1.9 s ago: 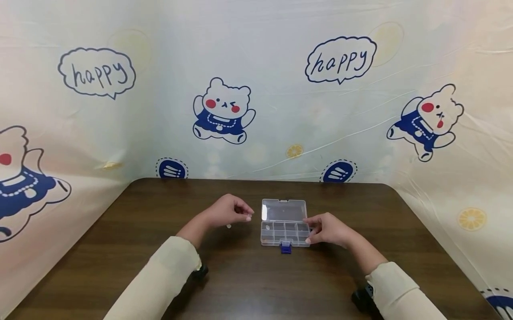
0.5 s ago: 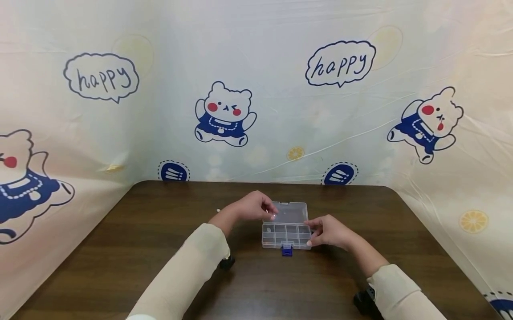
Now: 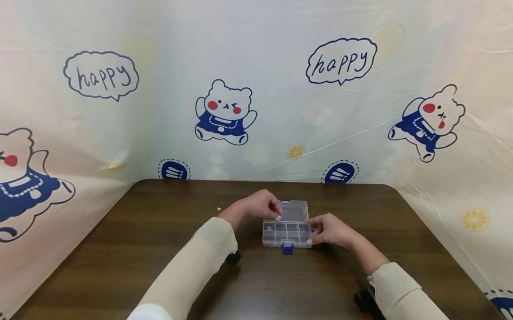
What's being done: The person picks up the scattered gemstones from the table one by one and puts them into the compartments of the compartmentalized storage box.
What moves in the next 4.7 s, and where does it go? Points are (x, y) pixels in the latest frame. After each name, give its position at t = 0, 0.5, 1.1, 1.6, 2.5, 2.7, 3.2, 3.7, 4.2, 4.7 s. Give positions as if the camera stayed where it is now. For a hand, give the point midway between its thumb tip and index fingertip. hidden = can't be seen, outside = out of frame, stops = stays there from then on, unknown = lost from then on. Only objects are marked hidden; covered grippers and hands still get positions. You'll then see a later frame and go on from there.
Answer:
pale pink gemstone: (278, 218) (280, 224) stops
left hand: (273, 218) (274, 224) (274, 227) (268, 220) (252, 213) (249, 214) (242, 215) (235, 214) (227, 216) (218, 218)

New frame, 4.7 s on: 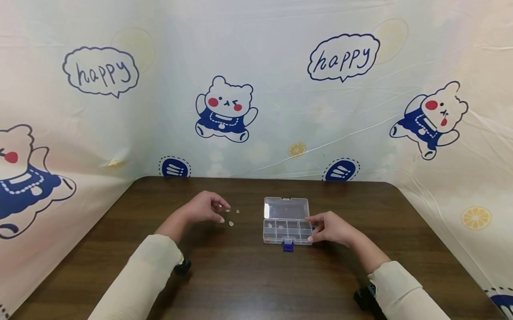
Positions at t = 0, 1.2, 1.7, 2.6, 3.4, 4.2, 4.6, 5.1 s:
yellow gemstone: (217, 216) (217, 216) (218, 216) (217, 218) (217, 219) (230, 215) (238, 217) (249, 217)
left hand: (219, 215) (210, 217) (210, 219) (211, 219) (209, 220) (223, 218) (232, 218) (242, 218)

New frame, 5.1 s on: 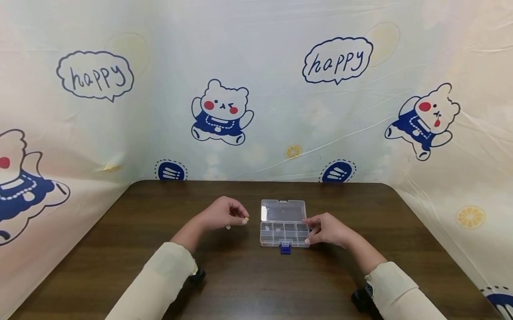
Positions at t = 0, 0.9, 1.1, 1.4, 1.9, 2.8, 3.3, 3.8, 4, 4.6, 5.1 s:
yellow gemstone: (245, 220) (261, 222) (263, 222) (266, 223) (271, 225) (281, 230) (282, 235) (280, 235) stops
left hand: (239, 221) (255, 223) (258, 225) (260, 225) (264, 227) (274, 232) (276, 236) (273, 236) (272, 236) (262, 231) (250, 224)

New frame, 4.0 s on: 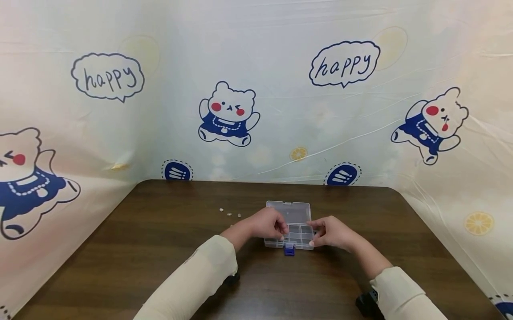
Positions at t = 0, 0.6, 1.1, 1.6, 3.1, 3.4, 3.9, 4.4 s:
left hand: (277, 237) (267, 232) (255, 225) (243, 220) (228, 229) stops

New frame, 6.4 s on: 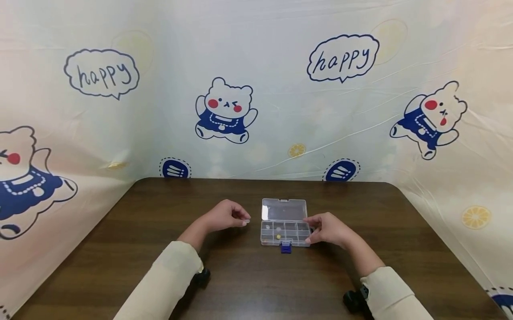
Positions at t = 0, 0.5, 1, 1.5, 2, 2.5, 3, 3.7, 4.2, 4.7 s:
translucent white gemstone: (248, 221) (252, 219) (258, 218) (265, 218) (273, 217) (281, 219) (288, 220) (292, 220) (292, 222) (293, 225)
left hand: (240, 223) (245, 221) (250, 221) (259, 220) (268, 218) (275, 220) (282, 222) stops

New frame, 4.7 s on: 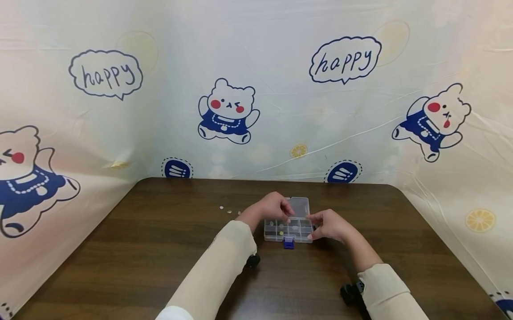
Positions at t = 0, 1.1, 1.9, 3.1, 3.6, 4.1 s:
left hand: (283, 220) (271, 216) (261, 216) (240, 212) (228, 213) (217, 211)

